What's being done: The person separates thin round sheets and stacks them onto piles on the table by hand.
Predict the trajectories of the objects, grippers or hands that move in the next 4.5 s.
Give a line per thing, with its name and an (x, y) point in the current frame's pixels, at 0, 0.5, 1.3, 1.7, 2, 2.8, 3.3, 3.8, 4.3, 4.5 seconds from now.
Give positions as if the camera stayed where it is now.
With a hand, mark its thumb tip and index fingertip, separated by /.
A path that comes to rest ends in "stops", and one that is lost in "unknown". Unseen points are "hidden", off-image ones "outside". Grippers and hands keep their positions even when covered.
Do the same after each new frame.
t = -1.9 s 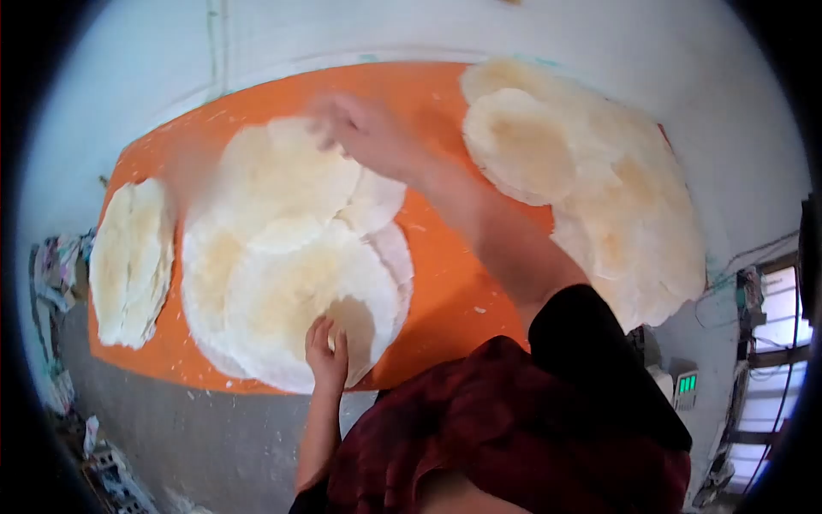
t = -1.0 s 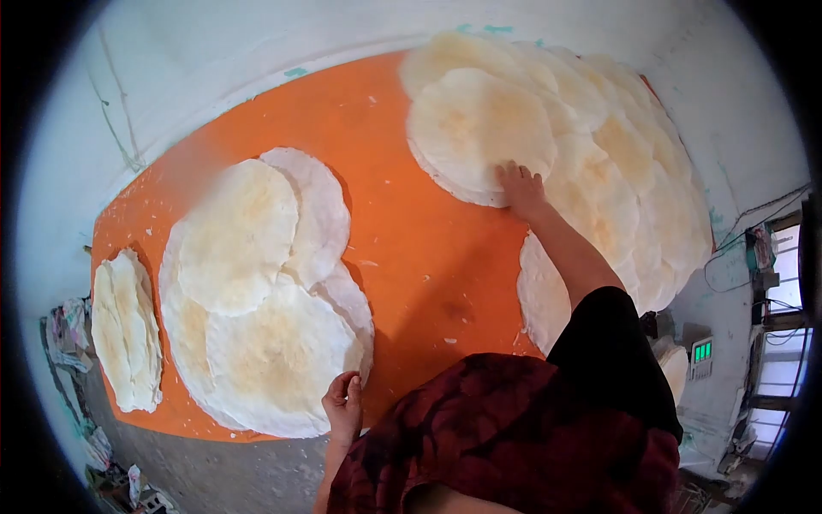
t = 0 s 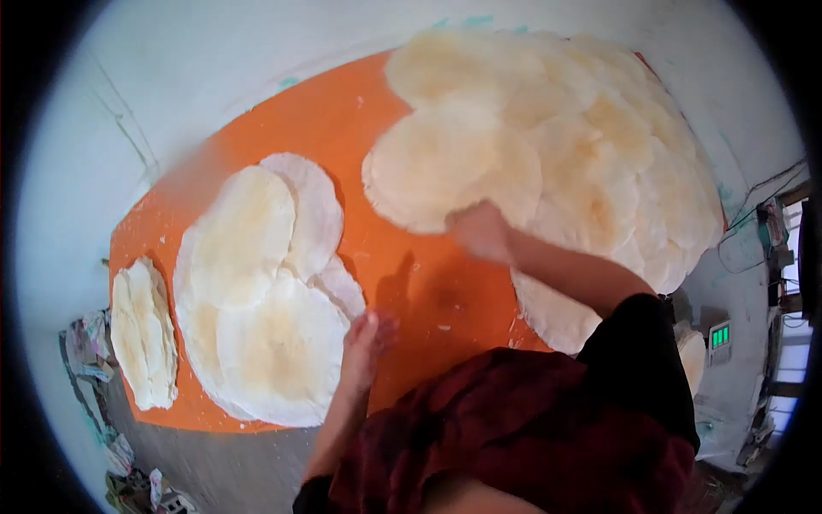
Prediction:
thin round pale sheet: (437, 170) (452, 257) (408, 95) (268, 297) (268, 297) (268, 297) (268, 297) hidden hidden hidden
thin round pale sheet: hidden (389, 278) (239, 316) hidden hidden hidden hidden hidden hidden hidden
thin round pale sheet: hidden hidden hidden hidden (569, 297) (625, 199) (591, 276) (346, 253) (315, 361) (315, 361)
thin round pale sheet: hidden hidden hidden hidden hidden (596, 289) (596, 289) (583, 279) (572, 270) (493, 311)
left hand: (371, 317)/(381, 310) (394, 301)/(401, 293) (229, 376)/(236, 370) (227, 399)/(229, 383) (226, 408)/(223, 401) (520, 329)/(523, 328) (521, 263)/(515, 255) (231, 304)/(237, 286) (491, 366)/(484, 325) (464, 349)/(481, 317)
right hand: (464, 235)/(462, 226) (413, 309)/(422, 286) (319, 106)/(320, 86) (318, 350)/(296, 318) (512, 286)/(523, 258) (615, 232)/(615, 229) (585, 337)/(587, 315) (575, 351)/(577, 325) (579, 289)/(585, 293) (506, 288)/(496, 275)

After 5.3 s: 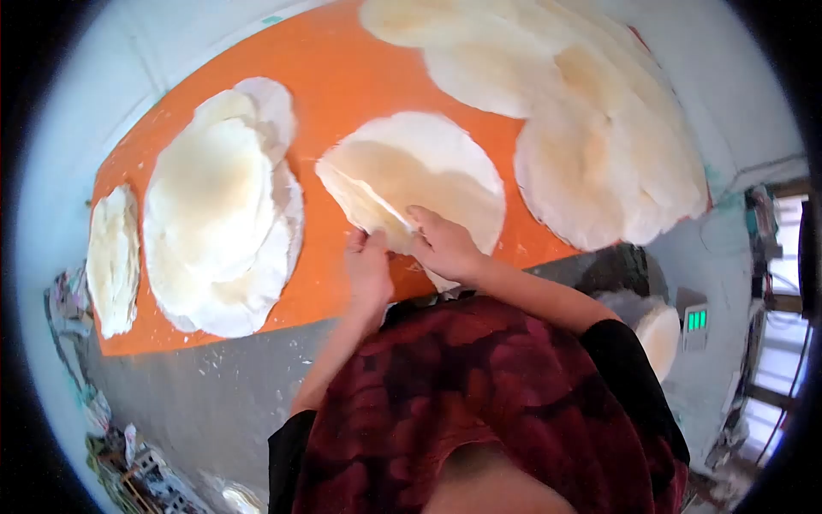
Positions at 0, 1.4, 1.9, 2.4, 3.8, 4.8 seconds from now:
thin round pale sheet: (421, 190) (217, 82) (218, 168) (218, 168) (218, 168) hidden
thin round pale sheet: (363, 208) (238, 243) (238, 243) (238, 243) (238, 243) hidden
thin round pale sheet: (417, 15) (417, 15) (417, 15) (430, 5) (425, 157) (469, 50)
thin round pale sheet: hidden hidden hidden hidden (364, 175) (212, 123)
left hand: (381, 231)/(378, 214) (201, 312)/(199, 310) (257, 281)/(259, 279) (289, 268)/(292, 268) (370, 196)/(374, 181) (145, 181)/(148, 177)
right hand: (413, 236)/(410, 212) (210, 138)/(209, 125) (441, 58)/(447, 50) (448, 37)/(443, 35) (385, 213)/(388, 189) (591, 47)/(582, 41)

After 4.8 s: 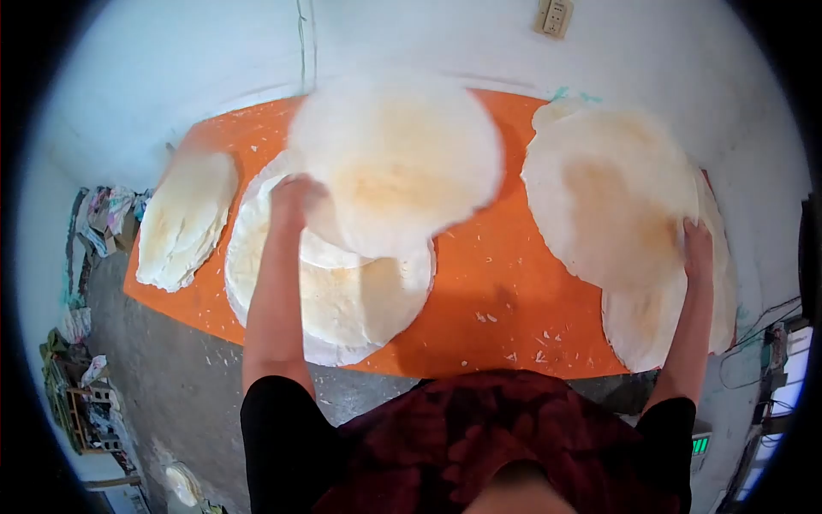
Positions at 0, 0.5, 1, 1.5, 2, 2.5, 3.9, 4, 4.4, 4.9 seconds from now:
thin round pale sheet: (610, 199) (550, 59) (369, 195) (369, 195) (369, 195) (369, 195) hidden hidden hidden hidden
thin round pale sheet: (396, 164) (292, 226) (277, 249) (277, 249) (277, 249) (277, 249) hidden hidden hidden hidden
thin round pale sheet: (601, 203) (601, 203) (601, 203) (603, 197) (540, 250) (523, 267) (553, 171) (499, 149) (339, 195) (339, 195)
thin round pale sheet: hidden hidden hidden hidden (496, 252) (479, 277) (337, 254) (348, 282) stops
left hand: (309, 178)/(311, 176) (265, 273)/(266, 274) (322, 345)/(325, 343) (450, 311)/(455, 313) (520, 269)/(510, 254) (493, 280)/(501, 268) (314, 305)/(289, 291) (329, 313)/(307, 299) (384, 349)/(373, 335) (582, 321)/(583, 323)
right hand: (688, 220)/(683, 212) (521, 122)/(521, 110) (535, 238)/(537, 219) (607, 240)/(606, 234) (519, 254)/(516, 264) (503, 281)/(500, 287) (539, 112)/(530, 110) (438, 97)/(432, 93) (440, 176)/(435, 148) (619, 355)/(633, 333)

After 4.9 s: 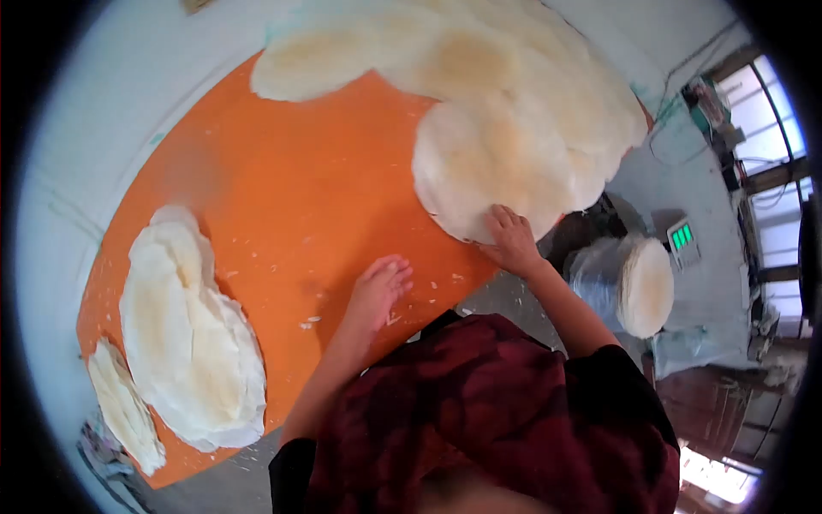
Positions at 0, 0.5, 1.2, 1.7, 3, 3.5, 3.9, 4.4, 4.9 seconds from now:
thin round pale sheet: (491, 167) (504, 164) (413, 180) (402, 169) (157, 308) stops
thin round pale sheet: hidden hidden (414, 226) (352, 234) (176, 400) stops
thin round pale sheet: (312, 62) (312, 62) (312, 62) (312, 62) (312, 62) (312, 62) (314, 56) (294, 159) (313, 251)
left hand: (390, 264)/(398, 260) (453, 207)/(454, 210) (421, 237)/(399, 215) (337, 245)/(341, 241) (238, 404)/(246, 404) (319, 281)/(285, 270) (317, 273)/(284, 265) (306, 282)/(284, 273) (261, 301)/(259, 281)
right hand: (486, 248)/(487, 214) (526, 243)/(518, 210) (429, 245)/(413, 218) (432, 170)/(429, 171) (182, 337)/(155, 315) (367, 90)/(366, 92) (357, 63)/(358, 66) (267, 258)/(272, 263) (264, 318)/(261, 294)

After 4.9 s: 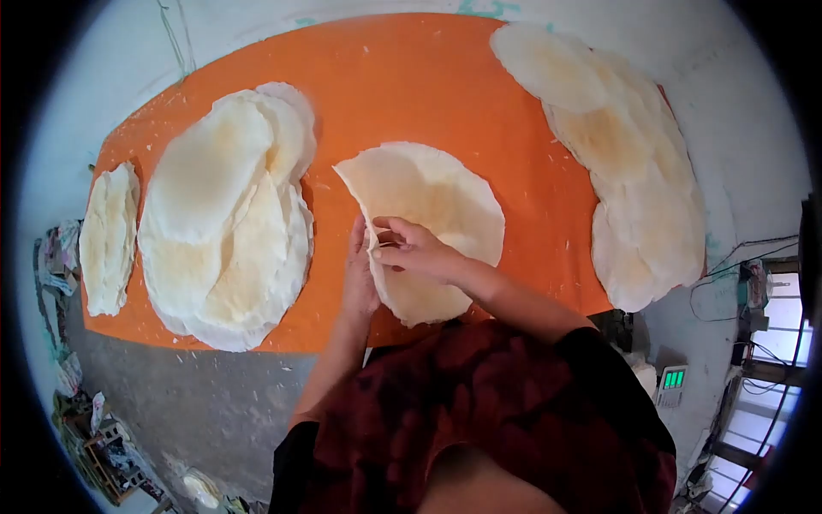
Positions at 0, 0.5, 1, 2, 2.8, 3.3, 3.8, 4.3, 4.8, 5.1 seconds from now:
thin round pale sheet: (430, 218) (434, 220) (459, 189) (283, 22) (231, 167) stops
thin round pale sheet: (372, 238) (388, 243) (348, 213) (220, 278) stops
thin round golden sheet: (601, 139) (601, 139) (601, 139) (601, 139) (601, 139) (601, 137) (592, 149) (552, 196) (548, 179) (540, 153)
thin round golden sheet: hidden hidden hidden hidden hidden hidden hidden hidden (538, 231) (527, 211)
left hand: (373, 234)/(373, 215) (374, 236)/(376, 215) (287, 191)/(314, 192) (196, 341)/(201, 337) (433, 285)/(432, 286) (493, 282)/(489, 283) (514, 246)/(513, 252) (519, 190)/(536, 188) (531, 213)/(521, 208) (508, 187)/(508, 186)
right hand: (376, 253)/(371, 228) (392, 243)/(380, 244) (488, 179)/(471, 178) (206, 84)/(183, 77) (589, 178)/(584, 176) (625, 176)/(623, 183) (594, 182)/(595, 187) (578, 264)/(585, 229) (589, 237)/(583, 224) (584, 207)/(578, 196)

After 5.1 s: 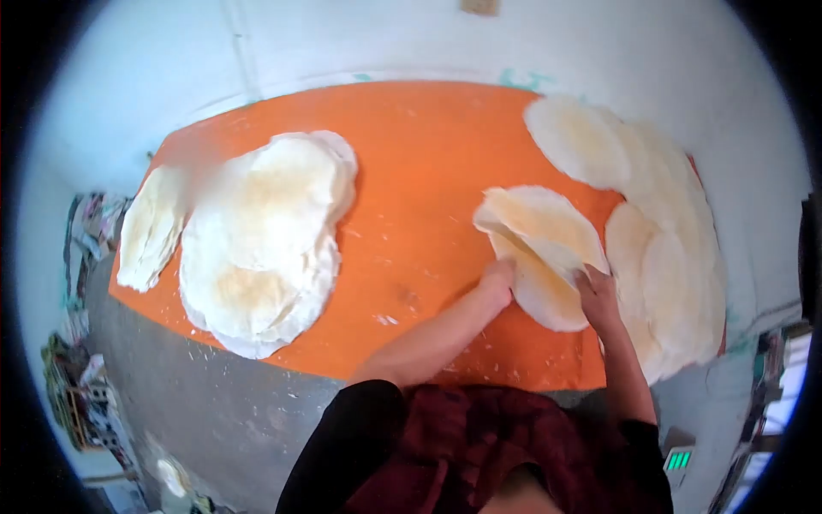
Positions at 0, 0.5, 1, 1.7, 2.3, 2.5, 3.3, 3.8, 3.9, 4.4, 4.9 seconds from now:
thin round golden sheet: (550, 225) (460, 51) (267, 178) (265, 189) (265, 189) (265, 189) (265, 189) (265, 189) (265, 189) hidden hidden
thin round golden sheet: (537, 280) (264, 165) (254, 293) (254, 293) (254, 293) (254, 293) (254, 293) (254, 293) (254, 293) hidden hidden
thin round pale sheet: (575, 141) (575, 141) (575, 141) (575, 141) (579, 141) (568, 146) (476, 278) (487, 275) (484, 275) (542, 197) (295, 92)
thin round pale sheet: hidden hidden hidden hidden hidden hidden hidden (429, 276) (425, 282) (236, 218) (220, 266)
left hand: (516, 255)/(518, 254) (220, 209)/(230, 195) (251, 289)/(268, 290) (445, 268)/(428, 239) (443, 270)/(426, 241) (444, 273)/(427, 243) (404, 288)/(419, 285) (434, 294)/(442, 289) (434, 289)/(441, 287) (185, 247)/(191, 239) (205, 327)/(210, 325)
right hand: (580, 276)/(577, 266) (510, 34)/(509, 35) (281, 232)/(268, 193) (609, 193)/(603, 194) (587, 165)/(586, 168) (560, 166)/(557, 167) (532, 372)/(542, 376) (449, 295)/(453, 287) (449, 296)/(447, 290) (610, 166)/(604, 152) (263, 153)/(253, 138)

